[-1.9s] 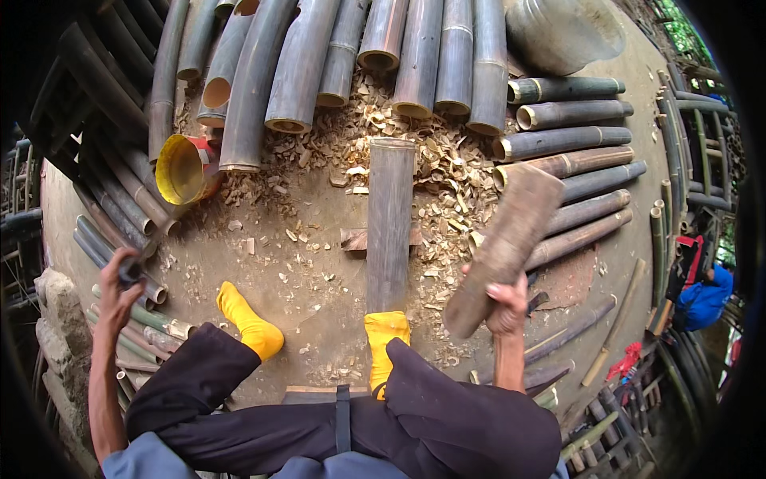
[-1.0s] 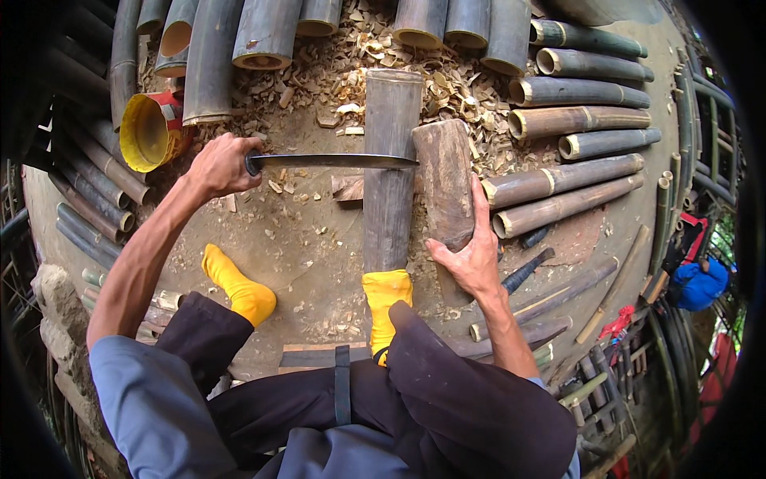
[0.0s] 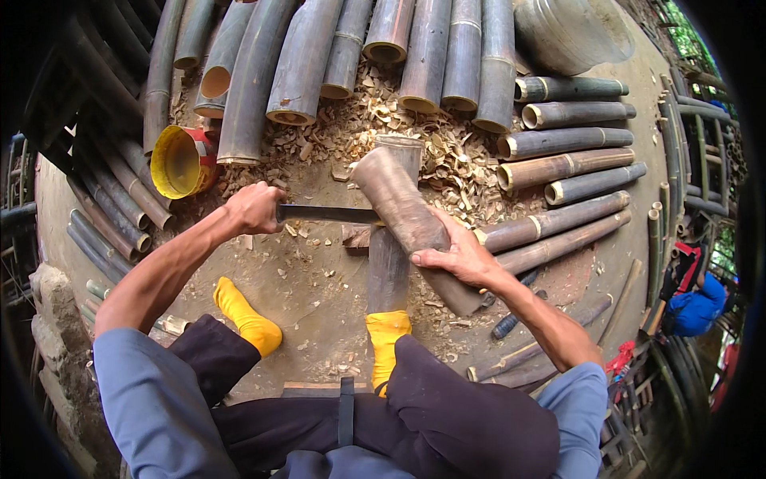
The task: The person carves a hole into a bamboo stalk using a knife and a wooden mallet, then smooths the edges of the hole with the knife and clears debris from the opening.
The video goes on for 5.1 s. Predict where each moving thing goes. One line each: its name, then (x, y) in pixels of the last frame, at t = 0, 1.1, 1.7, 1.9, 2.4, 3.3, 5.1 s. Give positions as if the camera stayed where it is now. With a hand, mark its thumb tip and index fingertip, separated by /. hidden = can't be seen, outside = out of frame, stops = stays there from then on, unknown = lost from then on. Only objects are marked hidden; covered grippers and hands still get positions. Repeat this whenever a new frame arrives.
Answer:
long knife with dark handle: (321, 213) (329, 232) (325, 264) (325, 261) (325, 257) (324, 253) (326, 237)
wooden log mallet: (414, 228) (480, 238) (435, 298) (437, 296) (437, 291) (420, 361) (413, 268)
left hand: (275, 225)/(276, 209) (285, 268)/(279, 259) (268, 261)/(266, 250) (270, 257)/(269, 247) (267, 253)/(268, 241) (262, 248)/(267, 236) (268, 227)/(274, 219)
right hand: (416, 261)/(427, 206) (485, 276)/(480, 225) (419, 320)/(454, 290) (420, 316)/(456, 287) (423, 310)/(459, 279) (447, 334)/(435, 324) (423, 302)/(424, 259)

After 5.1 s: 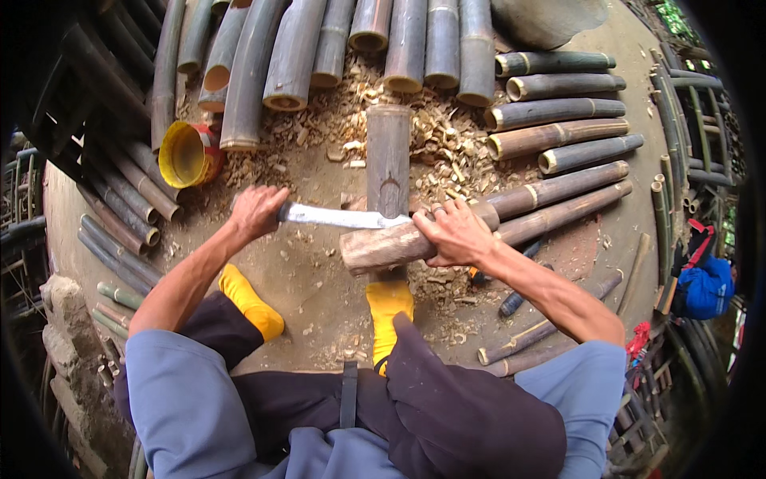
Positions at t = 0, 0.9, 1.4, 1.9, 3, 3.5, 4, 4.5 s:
long knife with dark handle: (329, 217) (200, 216) (157, 199) (325, 188) (332, 186) (333, 188) (329, 191) (339, 193)
wooden log mallet: (413, 238) (453, 293) (453, 301) (469, 254) (492, 88) (516, 82) (519, 71) (530, 98)
left hand: (273, 209)/(278, 200) (180, 263)/(172, 256) (131, 240)/(124, 227) (270, 211)/(265, 196) (276, 194)/(277, 182) (278, 198)/(276, 187) (275, 203)/(277, 190) (284, 205)/(284, 192)
right hand: (425, 272)/(424, 229) (447, 324)/(471, 292) (446, 327)/(469, 294) (452, 288)/(488, 238) (409, 161)/(458, 68) (457, 116)/(475, 70) (489, 62)/(481, 37) (472, 164)/(497, 119)

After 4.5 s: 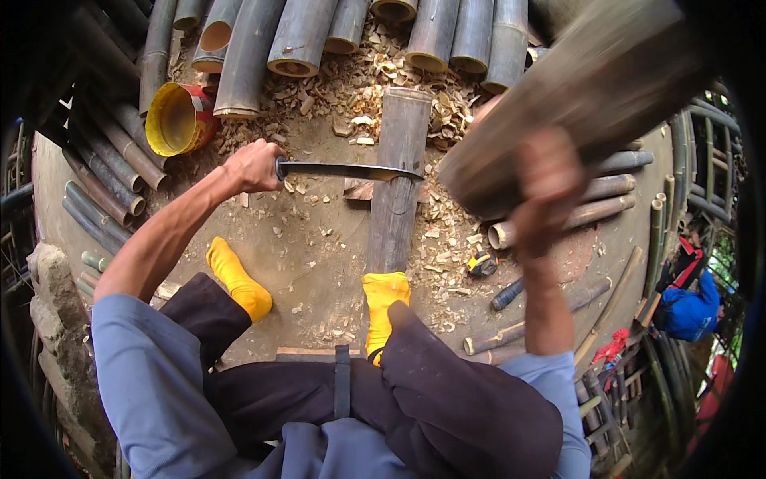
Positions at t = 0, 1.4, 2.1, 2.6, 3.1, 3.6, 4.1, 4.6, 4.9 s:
long knife with dark handle: (335, 169) (300, 177) (318, 173) (332, 166) (328, 180) (325, 213) (326, 205) (310, 194) (324, 186)
wooden log mallet: (569, 108) (451, 174) (451, 174) (464, 194) (468, 233) (460, 266) (416, 330) (407, 248) (425, 246)
long gray bamboo pole: (245, 54) (245, 54) outside (250, 25) stops
left hand: (275, 180)/(276, 166) (284, 186)/(286, 163) (228, 44)/(239, 54) (252, 177)/(254, 133) (283, 213)/(282, 201) (261, 210)/(263, 197) (265, 198)/(271, 188) (267, 189)/(268, 180) (271, 182)/(274, 173)
right hand: (495, 168)/(527, 121) (170, 129)/(157, 117) (426, 262)/(462, 233) (448, 211)/(459, 194) (441, 253)/(465, 216) (432, 285)/(469, 255) (445, 300)/(435, 282) (436, 258)/(424, 208) (442, 235)/(427, 208)

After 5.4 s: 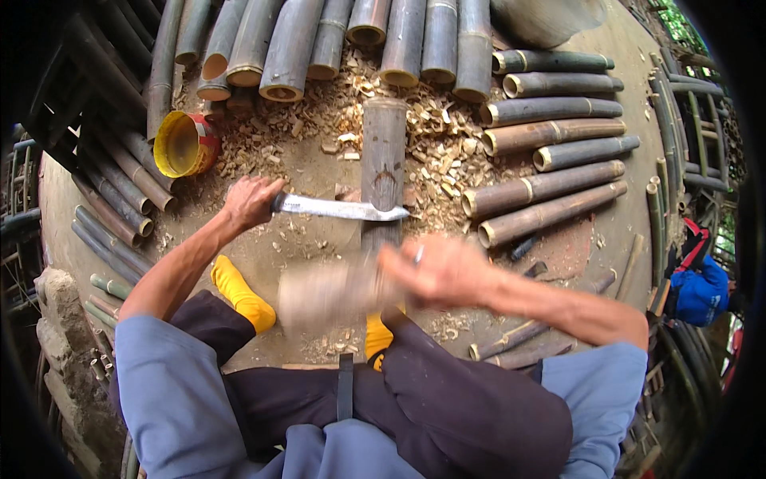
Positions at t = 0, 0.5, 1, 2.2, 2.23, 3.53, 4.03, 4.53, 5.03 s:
long knife with dark handle: (326, 208) (325, 210) (314, 114) (323, 173) (323, 173) (322, 171) (323, 172) (322, 185) (323, 186)
wooden log mallet: (365, 285) (410, 231) (469, 251) (428, 192) (428, 192) (391, 155) (396, 161) (392, 166) (409, 160)
left hand: (267, 199)/(273, 188) (270, 203)/(275, 192) (268, 164)/(261, 151) (266, 178)/(260, 169) (266, 178)/(260, 169) (265, 174)/(263, 167) (265, 178)/(266, 172) (268, 188)/(265, 181) (265, 197)/(260, 187)
right hand: (413, 275)/(393, 256) (437, 252)/(422, 222) (454, 283)/(485, 251) (421, 247)/(458, 187) (421, 247)/(459, 187) (403, 200)/(434, 127) (394, 201)/(412, 136) (394, 201)/(412, 140) (418, 219)/(445, 160)

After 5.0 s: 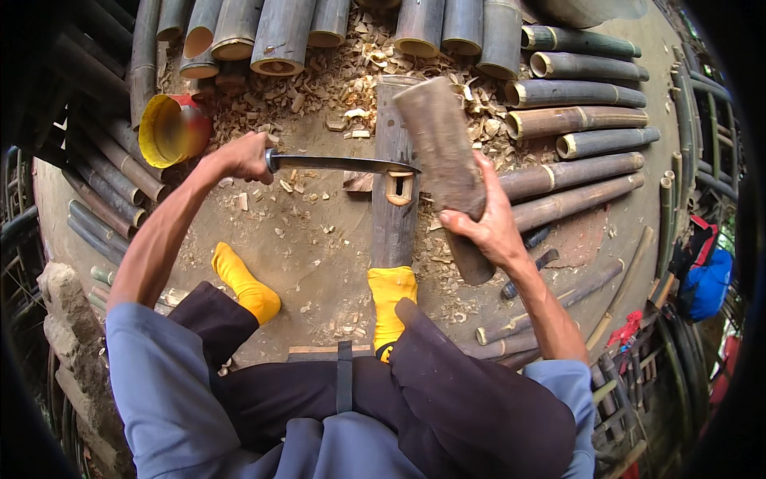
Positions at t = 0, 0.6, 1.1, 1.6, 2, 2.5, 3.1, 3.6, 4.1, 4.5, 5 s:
long knife with dark handle: (329, 163) (334, 201) (326, 200) (333, 192) (330, 187) (335, 184) (333, 179) (342, 179) (315, 168) (345, 237) (335, 141)
wooden log mallet: (445, 175) (473, 240) (434, 254) (415, 267) (420, 222) (374, 355) (369, 297) (402, 264) (417, 203) (494, 249) (476, 275)
left hand: (264, 180)/(259, 169) (270, 199)/(271, 185) (265, 198)/(266, 185) (268, 186)/(269, 175) (266, 185)/(270, 172) (268, 179)/(273, 167) (269, 175)/(275, 162) (276, 173)/(280, 159) (267, 171)/(272, 162) (276, 254)/(276, 226) (275, 153)/(271, 141)
right hand: (439, 216)/(470, 146) (448, 269)/(481, 235) (437, 290)/(460, 247) (441, 273)/(425, 254) (440, 261)/(423, 226) (414, 293)/(394, 279) (415, 288)/(392, 257) (421, 271)/(403, 244) (446, 234)/(449, 180) (475, 271)/(505, 246) (462, 297)/(498, 254)

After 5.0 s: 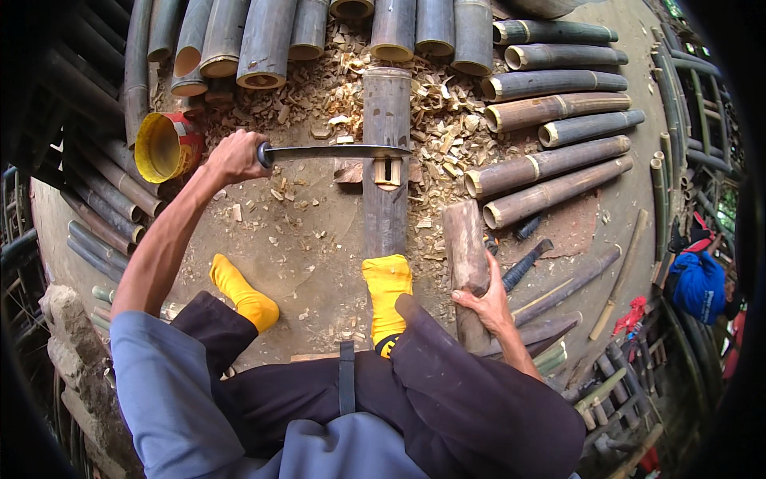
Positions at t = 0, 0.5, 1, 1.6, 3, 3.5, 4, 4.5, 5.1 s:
long knife with dark handle: (321, 151) (322, 152) (319, 160) (319, 168) (323, 180) (476, 188) (572, 148) (573, 155) (573, 155)
wooden log mallet: (468, 271) (413, 166) (410, 159) (411, 108) (395, 207) (442, 273) (433, 244) stops
left hand: (265, 165)/(260, 154) (269, 164)/(266, 151) (269, 168)/(263, 159) (265, 171)/(260, 165) (267, 180)/(273, 167) (458, 230)/(451, 204) (349, 224)/(342, 203) (423, 247)/(418, 206) (379, 133)/(365, 89)
right hand: (455, 293)/(488, 248) (424, 195)/(435, 120) (411, 180)/(401, 106) (402, 173)/(427, 74) (423, 261)/(424, 218) (434, 268)/(470, 221) (559, 190)/(576, 186) (422, 226)/(411, 212) (471, 251)/(479, 234)

